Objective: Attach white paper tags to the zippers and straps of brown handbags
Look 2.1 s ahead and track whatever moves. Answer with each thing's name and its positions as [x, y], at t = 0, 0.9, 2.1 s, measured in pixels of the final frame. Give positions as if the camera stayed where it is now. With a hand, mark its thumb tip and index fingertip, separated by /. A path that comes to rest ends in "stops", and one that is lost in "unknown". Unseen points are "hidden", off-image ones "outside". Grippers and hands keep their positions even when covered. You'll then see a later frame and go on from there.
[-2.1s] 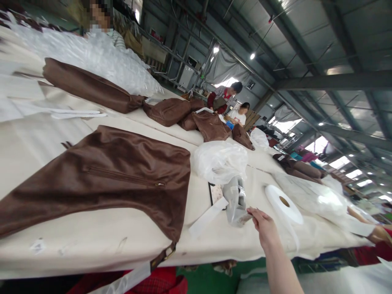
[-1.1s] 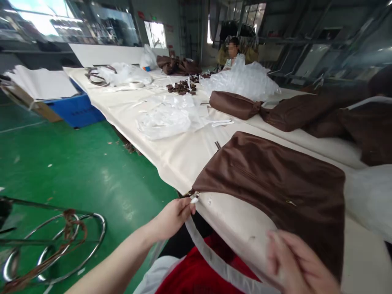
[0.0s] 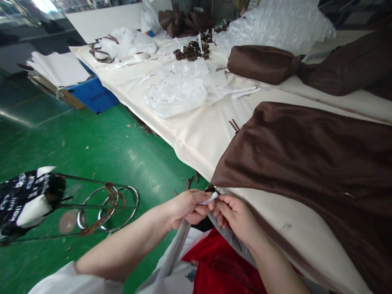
white paper strip: [199, 206] [188, 211] [202, 213]
left hand: [215, 197]/[211, 208] [206, 210]/[209, 208] [217, 197]/[214, 210]
right hand: [215, 201]/[212, 209] [219, 197]/[219, 218] [224, 204]/[217, 211]

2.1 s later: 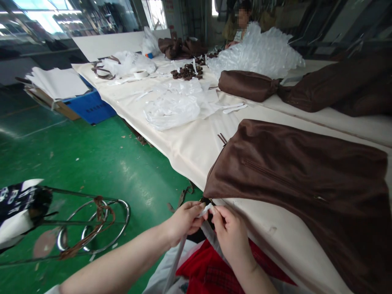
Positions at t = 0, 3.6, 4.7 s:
brown leather handbag with front zipper: [300, 173] [319, 176] [323, 203]
white paper strip: [195, 219] [186, 243] hidden
left hand: [208, 203]/[206, 216] [247, 99]/[237, 104] unknown

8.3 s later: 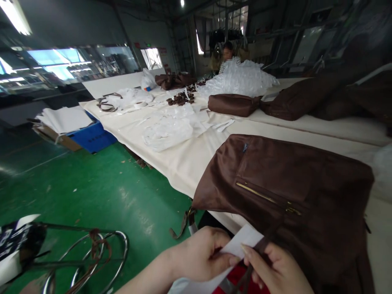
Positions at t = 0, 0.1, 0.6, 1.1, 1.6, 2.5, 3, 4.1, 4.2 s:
white paper strip: [236, 247] [227, 261] [208, 258] [224, 262] [229, 263] [224, 272] [232, 260] [264, 233] [264, 232]
left hand: [239, 262]/[239, 263] [243, 260]/[237, 248] [232, 247]/[229, 251] [233, 267]/[229, 266] [235, 273]/[228, 270] [251, 263]/[248, 259] [263, 237]/[256, 245] [282, 210]/[274, 221] [281, 208]/[275, 219]

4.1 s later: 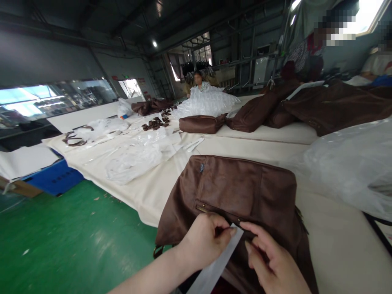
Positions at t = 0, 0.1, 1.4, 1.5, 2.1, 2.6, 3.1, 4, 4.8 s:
white paper strip: [217, 263] [218, 261] [218, 267] [219, 267] [234, 234] [227, 254] [234, 236] [234, 229] [234, 234]
left hand: [234, 230]/[229, 244] [233, 228]/[230, 242] [234, 229]/[229, 242] [234, 229]/[229, 241] [236, 249]/[238, 247] [222, 231]/[229, 225] [235, 244]/[239, 261] [234, 241]/[231, 250] [231, 243]/[235, 257]
right hand: [248, 245]/[241, 229] [249, 241]/[246, 236] [237, 234]/[234, 246] [237, 234]/[235, 246] [234, 233]/[237, 251] [236, 235]/[239, 254] [240, 233]/[239, 251] unknown

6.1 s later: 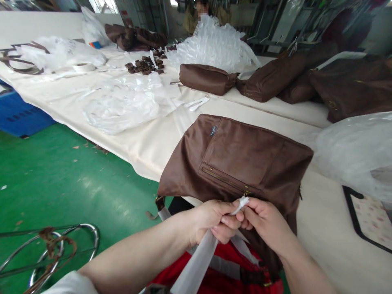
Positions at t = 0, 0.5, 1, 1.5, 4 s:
white paper strip: [220, 225] [241, 200] [240, 202] [242, 202] hidden
left hand: [241, 206]/[238, 218] [239, 207]/[238, 217] [231, 215]/[234, 200] [235, 207]/[237, 212] [165, 135]/[169, 141]

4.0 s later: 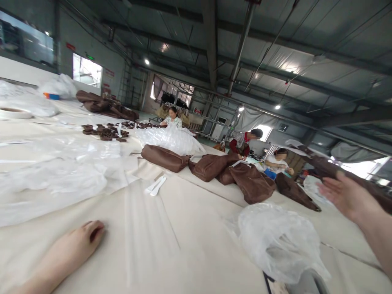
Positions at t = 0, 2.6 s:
brown leather handbag: [164, 158] [192, 172]
left hand: [103, 228]/[106, 234] [169, 132]/[168, 129]

